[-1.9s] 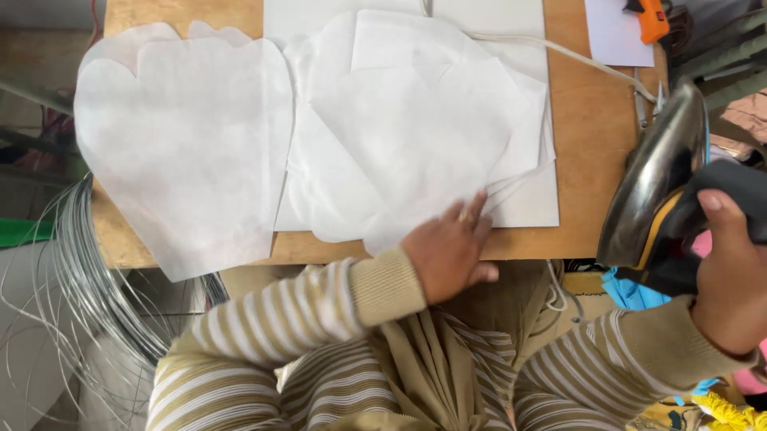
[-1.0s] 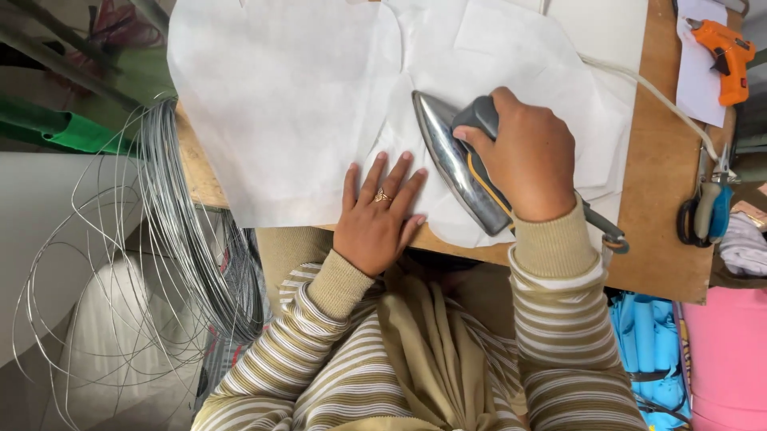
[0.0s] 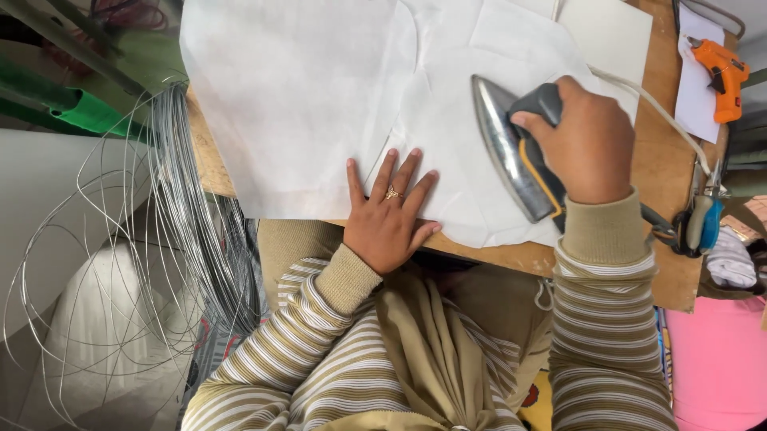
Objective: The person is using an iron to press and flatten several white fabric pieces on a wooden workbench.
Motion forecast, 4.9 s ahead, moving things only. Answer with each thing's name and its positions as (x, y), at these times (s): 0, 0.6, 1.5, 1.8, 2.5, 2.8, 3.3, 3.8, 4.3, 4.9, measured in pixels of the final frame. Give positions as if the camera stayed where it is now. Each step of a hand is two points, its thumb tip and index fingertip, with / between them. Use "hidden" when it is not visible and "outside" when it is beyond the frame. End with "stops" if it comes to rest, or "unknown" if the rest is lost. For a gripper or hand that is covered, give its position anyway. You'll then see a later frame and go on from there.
steel iron with dark grey handle: (530, 150) (479, 140) (493, 128) (488, 133) (509, 115) (508, 140) (539, 163) (489, 182) (565, 195) (594, 161)
left hand: (446, 225)/(433, 172) (446, 228)/(434, 168) (445, 168)/(417, 111) (446, 167)/(417, 111) (442, 166)/(416, 111) (437, 161)/(416, 109) (435, 160)/(415, 109) (431, 160)/(414, 111) (441, 166)/(426, 112) (472, 121)/(456, 73)
right hand: (516, 114)/(555, 115) (466, 104)/(512, 105) (478, 92)/(522, 90) (468, 101)/(516, 98) (492, 78)/(532, 72) (497, 108)/(529, 102) (529, 128)/(576, 135) (481, 152)/(527, 155) (559, 158)/(603, 170) (598, 125)/(635, 136)

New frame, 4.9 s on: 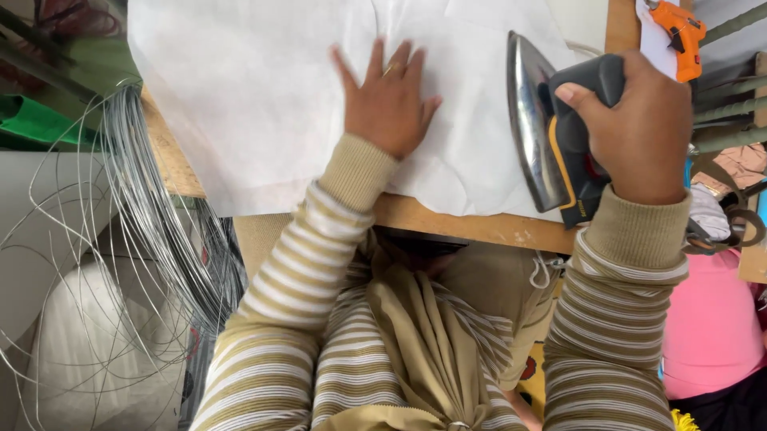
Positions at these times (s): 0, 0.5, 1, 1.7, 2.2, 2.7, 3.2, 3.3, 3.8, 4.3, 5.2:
steel iron with dark grey handle: (563, 126) (630, 133) (463, 129) (498, 146) (488, 165) (516, 193) (494, 150) (469, 139) (511, 116) (452, 93) (465, 89)
left hand: (440, 97)/(419, 49) (467, 96)/(473, 41) (401, 145)/(403, 104) (427, 167)/(401, 103) (426, 167)/(399, 103) (426, 169)/(400, 105) (430, 167)/(400, 101) (429, 168)/(400, 101) (430, 167)/(403, 100) (425, 167)/(410, 130) (426, 168)/(407, 132)
right hand: (564, 88)/(600, 96) (642, 90)/(692, 109) (452, 92)/(497, 93) (488, 110)/(531, 113) (481, 135)/(523, 139) (511, 167)/(551, 165) (482, 113)/(525, 111) (458, 104)/(499, 102) (503, 75)/(550, 83) (441, 50)/(484, 50) (448, 48)/(492, 43)

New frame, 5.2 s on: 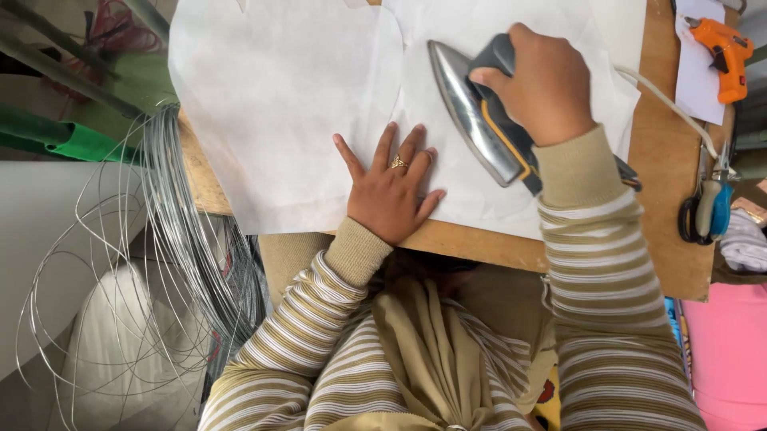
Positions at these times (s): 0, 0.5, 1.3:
steel iron with dark grey handle: (489, 111) (633, 90) (561, 100)
fanned stack of white fabric petals: (508, 96) (504, 103) (495, 107)
left hand: (446, 191)/(428, 154) (463, 158)/(447, 119) (490, 150)/(445, 88)
right hand: (473, 71)/(519, 67) (648, 34)/(689, 32) (554, 58)/(607, 68)

